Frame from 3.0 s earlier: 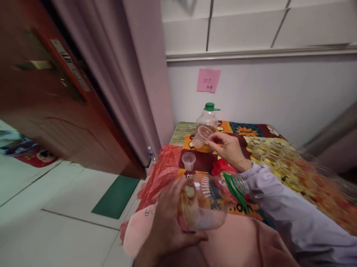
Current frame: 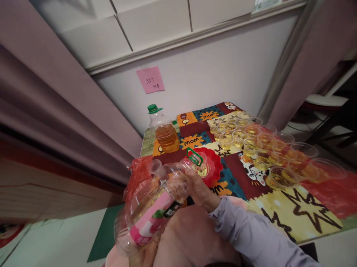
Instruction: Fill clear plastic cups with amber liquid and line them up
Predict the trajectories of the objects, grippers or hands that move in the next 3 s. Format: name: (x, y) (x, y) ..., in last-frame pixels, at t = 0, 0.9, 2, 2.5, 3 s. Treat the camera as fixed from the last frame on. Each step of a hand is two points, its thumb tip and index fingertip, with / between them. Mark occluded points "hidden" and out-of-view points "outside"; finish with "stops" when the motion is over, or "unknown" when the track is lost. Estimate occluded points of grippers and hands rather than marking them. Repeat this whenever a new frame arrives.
clear plastic cup: (178, 185) (181, 182) (182, 180) stops
left hand: (136, 236)/(140, 210) (129, 230)/(139, 207) (131, 225)/(137, 205) unknown

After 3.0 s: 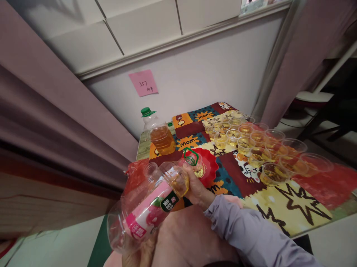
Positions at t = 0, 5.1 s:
clear plastic cup: (178, 181) (169, 192)
left hand: (130, 226)/(134, 209) (139, 226)/(115, 208)
right hand: (182, 165)/(174, 169) (171, 179)/(170, 172)

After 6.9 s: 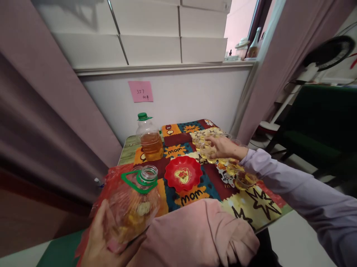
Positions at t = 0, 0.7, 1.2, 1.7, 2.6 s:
open plastic jug with pink label and green handle: (133, 208) (137, 213) (141, 217) (148, 218) (145, 216)
clear plastic cup: (138, 178) (138, 178) (138, 178) (138, 179) (139, 159)
right hand: (211, 157)/(205, 140) (212, 160)/(210, 149) (185, 160)/(185, 160) (144, 180)/(145, 185) (147, 161)/(145, 163)

